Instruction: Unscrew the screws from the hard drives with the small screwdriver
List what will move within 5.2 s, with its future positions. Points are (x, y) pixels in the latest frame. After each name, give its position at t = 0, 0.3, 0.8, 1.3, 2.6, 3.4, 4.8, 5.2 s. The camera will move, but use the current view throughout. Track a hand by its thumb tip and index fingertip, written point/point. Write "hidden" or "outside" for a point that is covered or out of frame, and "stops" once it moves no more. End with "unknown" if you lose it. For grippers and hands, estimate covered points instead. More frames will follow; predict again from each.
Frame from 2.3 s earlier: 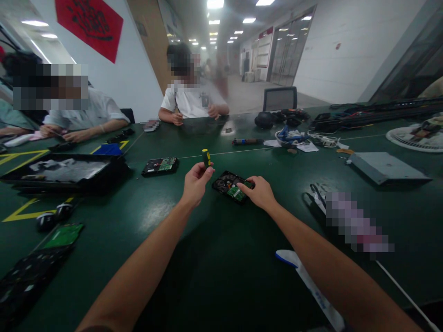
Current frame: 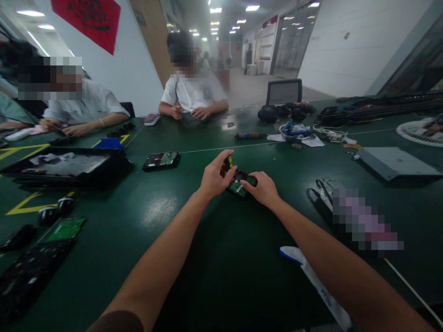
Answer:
small black and yellow screwdriver: (228, 164) (223, 160) (224, 165) (231, 165) hidden (250, 171) (217, 159) (218, 159)
left hand: (235, 168)/(233, 152) (232, 157)/(232, 152) (228, 154)/(232, 160) (238, 151)/(236, 157) (339, 215)/(367, 216) (258, 169)/(260, 160) (228, 160)/(225, 153) (230, 161)/(226, 154)

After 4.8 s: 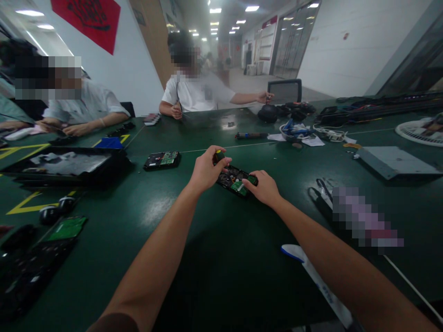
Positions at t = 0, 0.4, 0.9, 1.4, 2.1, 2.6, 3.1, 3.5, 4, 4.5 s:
small black and yellow screwdriver: (219, 158) (220, 158) (222, 158) (222, 157) (221, 157) (225, 158) (225, 157) (228, 156) (231, 163) (227, 165)
left hand: (230, 159)/(227, 152) (231, 160)/(228, 153) (231, 162)/(228, 154) (233, 161)/(229, 153) (232, 160)/(228, 152) (234, 162)/(233, 151) (232, 160)/(234, 147) (235, 160)/(237, 149) (235, 153)/(237, 157) (229, 154)/(234, 158)

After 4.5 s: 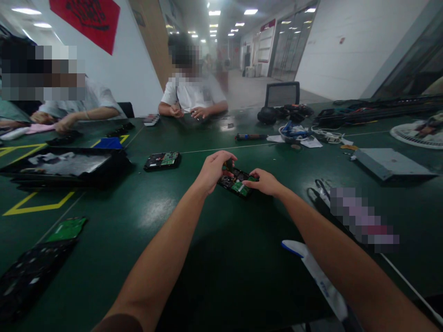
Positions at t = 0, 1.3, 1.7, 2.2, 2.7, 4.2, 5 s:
right hand: (244, 182)/(249, 176) (244, 181)/(249, 177) (245, 180)/(249, 176) (248, 182)/(251, 174) (250, 183)/(249, 178) (249, 186)/(248, 185) (243, 199)/(248, 184)

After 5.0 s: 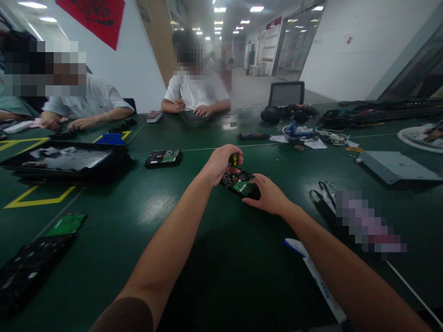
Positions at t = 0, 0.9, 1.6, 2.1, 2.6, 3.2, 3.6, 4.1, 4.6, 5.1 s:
left hand: (238, 149)/(242, 154) (239, 147)/(239, 150) (238, 150)/(243, 145) (245, 159)/(245, 147) (246, 152)/(246, 151) (239, 150)/(240, 150) (243, 152)/(243, 150) (242, 150)/(244, 154) (239, 149)/(240, 153) (236, 148)/(237, 151)
right hand: (244, 200)/(250, 185) (245, 197)/(250, 183) (250, 189)/(250, 183) stops

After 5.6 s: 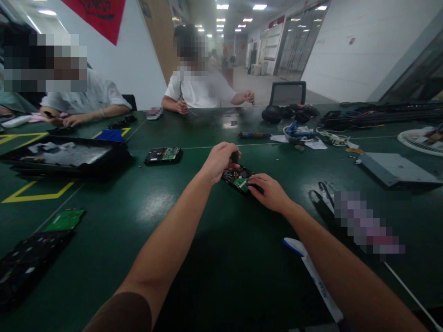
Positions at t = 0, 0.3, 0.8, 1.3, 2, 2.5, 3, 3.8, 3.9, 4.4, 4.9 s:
left hand: (238, 147)/(238, 149) (239, 147)/(240, 149) (242, 148)/(242, 151) (240, 148)/(241, 150) (239, 147)/(243, 153) (238, 147)/(242, 153) (240, 148)/(244, 153) (241, 148)/(242, 152) (242, 149)/(245, 154) (243, 151)/(245, 156) (245, 151)/(248, 157)

